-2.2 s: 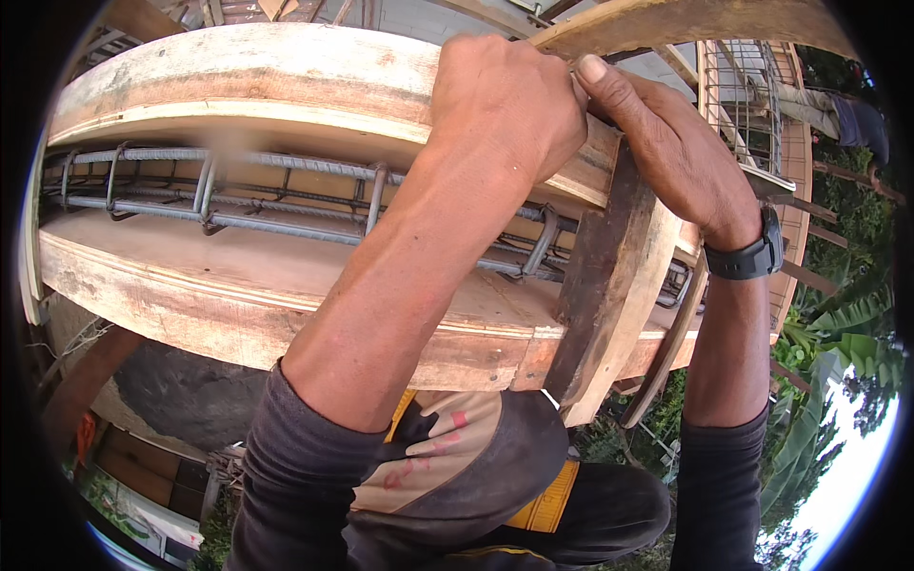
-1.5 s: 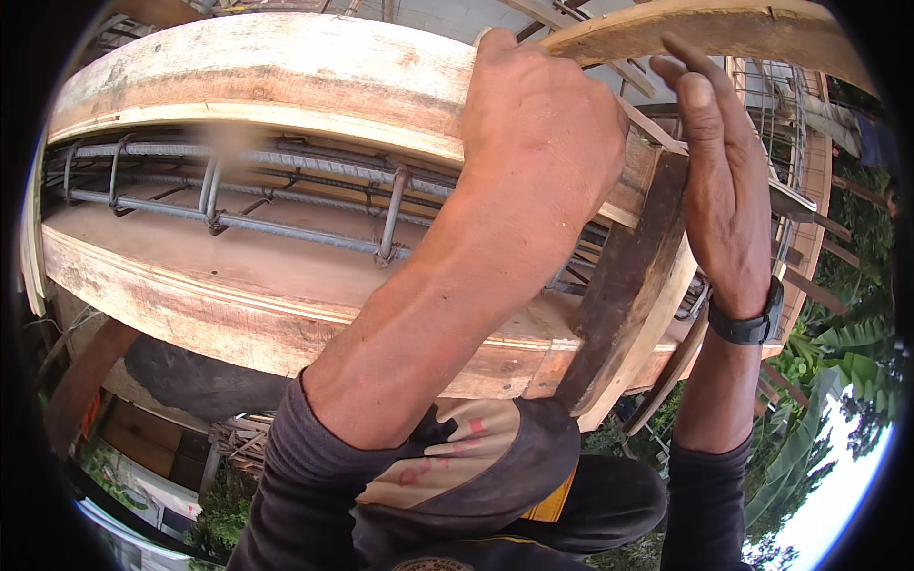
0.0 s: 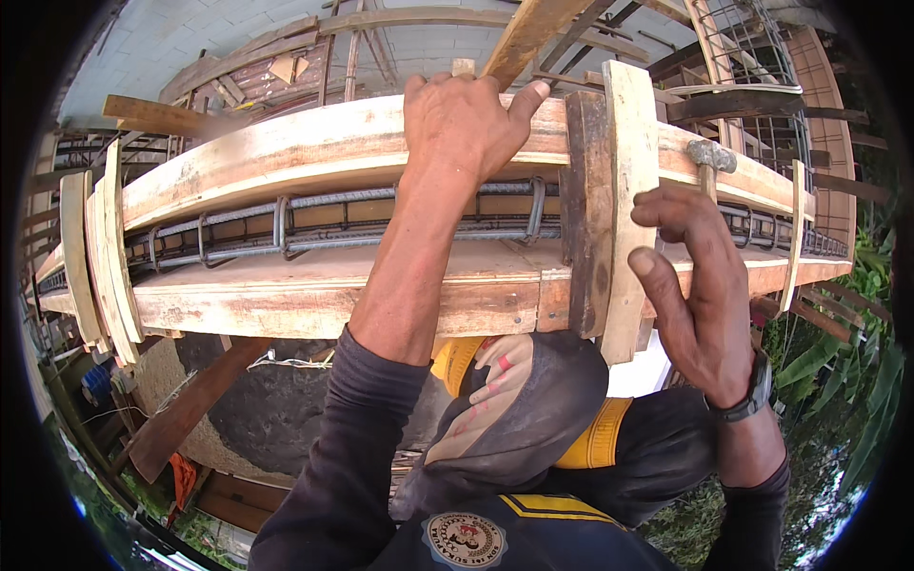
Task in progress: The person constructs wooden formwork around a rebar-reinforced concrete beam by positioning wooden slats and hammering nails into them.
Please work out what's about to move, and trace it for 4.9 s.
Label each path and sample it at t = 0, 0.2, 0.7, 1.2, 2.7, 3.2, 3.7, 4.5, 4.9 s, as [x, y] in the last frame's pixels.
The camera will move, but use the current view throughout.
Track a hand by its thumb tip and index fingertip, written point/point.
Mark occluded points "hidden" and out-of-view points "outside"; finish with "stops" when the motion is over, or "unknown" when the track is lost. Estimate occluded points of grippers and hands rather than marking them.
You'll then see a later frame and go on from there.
left hand: [544, 90]/[484, 108] [531, 85]/[500, 94] [500, 108]/[482, 65] [411, 364]/[402, 345] [394, 515]/[389, 506] [417, 534]/[421, 520] [344, 294]/[333, 273] [470, 32]/[458, 38] [502, 80]/[467, 93]
right hand: [637, 256]/[649, 212] [557, 51]/[572, 57] [419, 56]/[473, 88] [432, 77]/[446, 100] [429, 96]/[450, 97] [454, 87]/[490, 91] [473, 63]/[477, 66] [498, 53]/[483, 91] [469, 5]/[501, 23]

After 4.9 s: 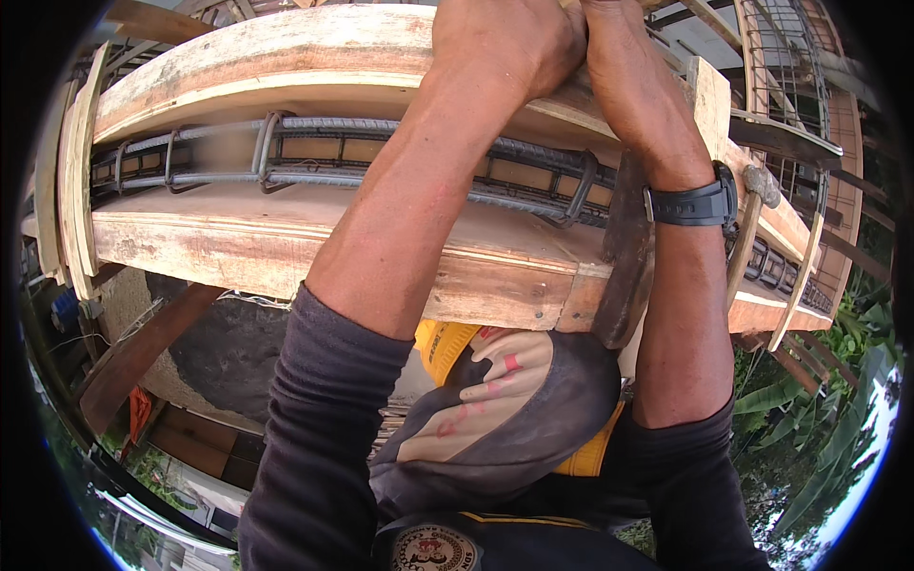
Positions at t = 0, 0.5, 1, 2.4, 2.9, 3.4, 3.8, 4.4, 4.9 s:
steel nail: hidden hidden hidden hidden [728, 87] [801, 143] [746, 163] [731, 164] [736, 149]
left hand: [569, 37]/[520, 41] [576, 24]/[527, 45] [580, 17]/[530, 35] [636, 55]/[587, 70] [653, 63]/[601, 74] [689, 132]/[586, 67] [690, 126]/[582, 84] [686, 124]/[583, 79] [687, 125]/[590, 76]
right hand: outside outside [657, 67]/[696, 91] [674, 52]/[679, 75] [681, 90]/[689, 91] [803, 154]/[779, 178] [740, 165]/[737, 159] [729, 172]/[744, 168] [736, 162]/[758, 151]

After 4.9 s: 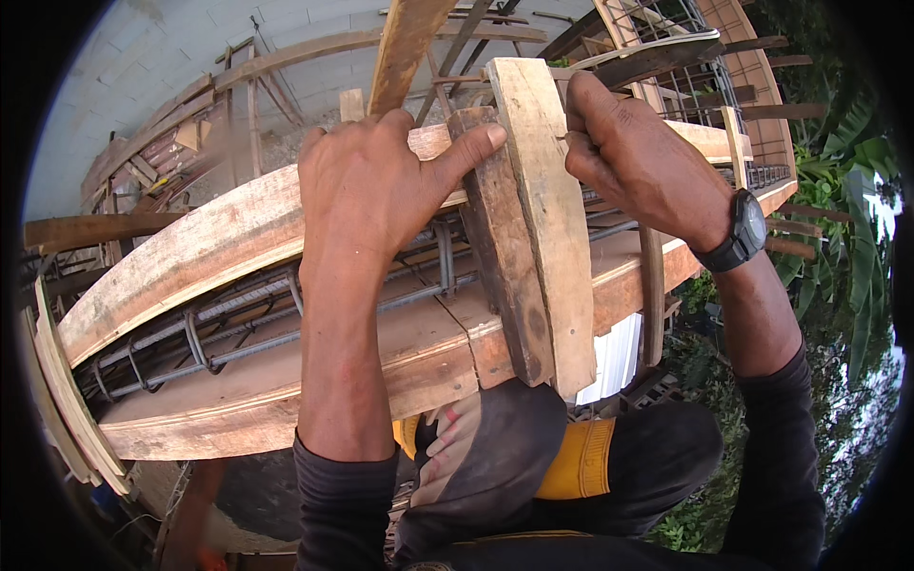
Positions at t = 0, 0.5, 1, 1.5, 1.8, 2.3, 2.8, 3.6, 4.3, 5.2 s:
hammer with wooden handle: [651, 264] [651, 264] [651, 264] [651, 264] [645, 223] [707, 193] [736, 228] [673, 200] [665, 186] [617, 204]
steel nail: [561, 137] [551, 142] [542, 147] [558, 139] [558, 139] [558, 139] [558, 139] [558, 139] [558, 139] hidden
left hand: [500, 146]/[402, 147] [501, 149]/[399, 124] [498, 149]/[400, 130] [496, 143]/[393, 139] [505, 148]/[403, 142] [456, 113]/[408, 144] [434, 125]/[405, 144] [429, 130]/[395, 152] [432, 127]/[399, 142] [428, 135]/[398, 153]
right hand: [573, 147]/[590, 119] [558, 155]/[571, 130] [559, 150]/[564, 129] [646, 166]/[644, 123] [639, 251]/[656, 224] [698, 230]/[688, 220] [735, 280]/[695, 252] [685, 245]/[671, 240] [683, 238]/[662, 235] [635, 246]/[648, 249]

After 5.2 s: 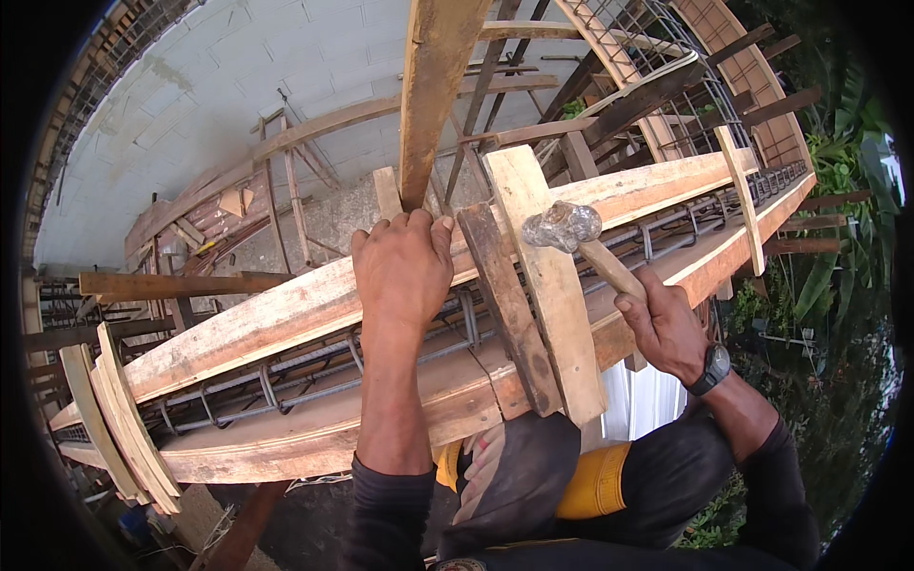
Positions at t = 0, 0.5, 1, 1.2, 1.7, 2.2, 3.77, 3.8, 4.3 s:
hammer with wooden handle: [603, 264] [659, 263] [655, 197] [634, 217] [619, 258] [621, 254] [635, 244] stops
dark wooden spacer block: [508, 308] [508, 308] [508, 308] [508, 308] [493, 309] [381, 348] [363, 368] stops
left hand: [447, 224]/[426, 238] [447, 221]/[429, 234] [450, 222]/[432, 233] [444, 219]/[422, 232] [536, 334]/[473, 319] [408, 363]/[389, 330] [305, 364]/[272, 331] [292, 362]/[258, 320] [369, 328]/[269, 277]
right hand: [621, 298]/[639, 297] [651, 301]/[652, 294] [654, 235]/[660, 241] [647, 250]/[662, 242] [630, 295]/[651, 282] [632, 291]/[651, 279] [645, 288]/[661, 269] [645, 287]/[662, 269] [638, 286]/[650, 277]

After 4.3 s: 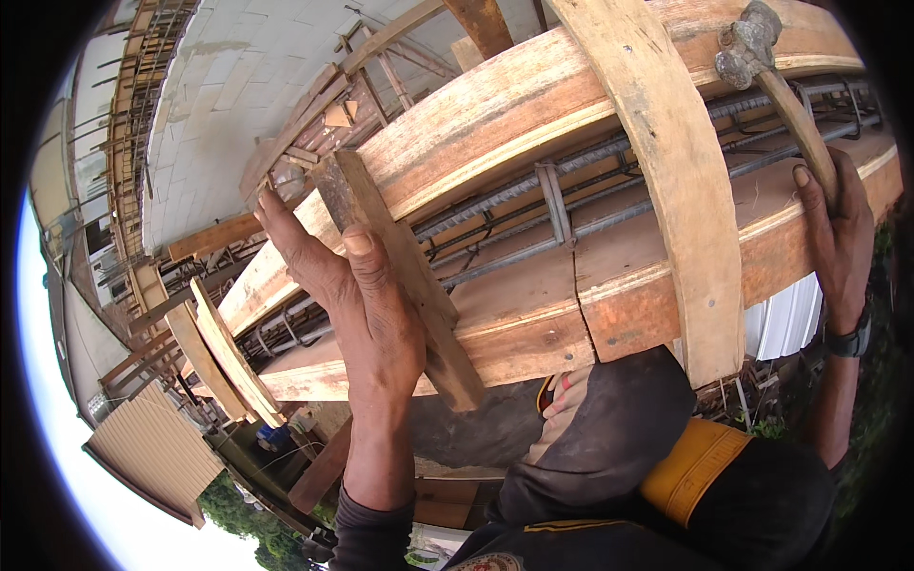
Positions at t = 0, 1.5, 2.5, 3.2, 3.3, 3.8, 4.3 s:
cement-stained pale wooden slat: [236, 350] [236, 350] [210, 319] [337, 280] [325, 284] [310, 279] [276, 270]
left hand: [361, 241]/[273, 200] [281, 304]/[256, 302] [237, 359]/[228, 362] [350, 356]/[368, 337] [348, 361]/[354, 346] [368, 363]/[308, 345] [329, 342]/[296, 333]
right hand: [803, 172]/[816, 161] [815, 168]/[818, 156] [804, 176]/[815, 168] [810, 174]/[819, 162] [812, 174]/[819, 160] [812, 177]/[813, 153] [822, 172]/[824, 154]

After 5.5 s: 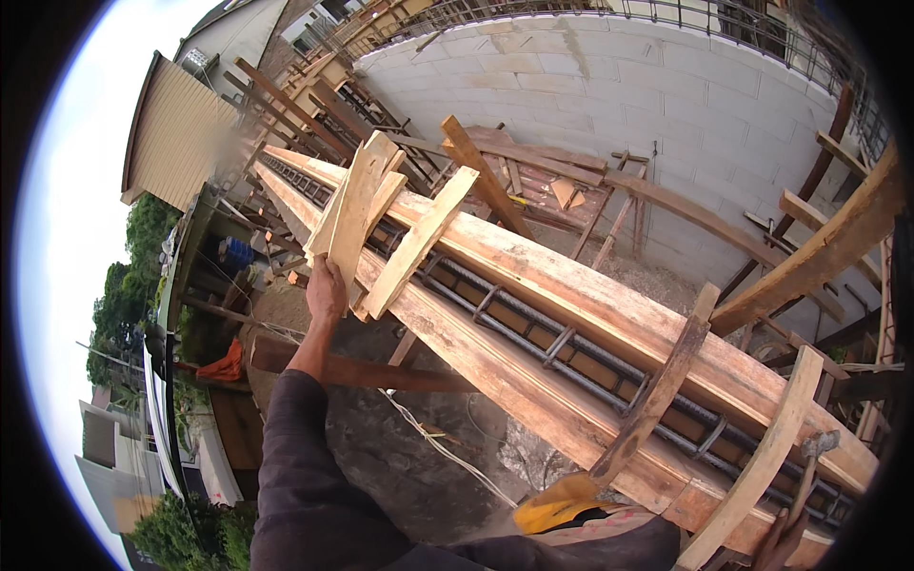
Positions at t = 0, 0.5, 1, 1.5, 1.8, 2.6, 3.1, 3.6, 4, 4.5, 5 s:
dark wooden spacer block: [656, 400] [656, 400] [656, 400] [656, 400] [656, 400] [668, 384] [664, 392] [670, 395] stops
wide pale wooden slat: [357, 207] [352, 198] [365, 181] [633, 303] [631, 341] [655, 333] stops
left hand: [333, 259]/[329, 255] [347, 259]/[337, 248] [333, 247]/[325, 235] [551, 423]/[562, 399] [565, 416]/[570, 403] [627, 437]/[633, 373] [645, 420]/[641, 362] [649, 412]/[641, 360] [655, 401]/[646, 353] [639, 368]/[632, 333] [624, 296]/[609, 275]

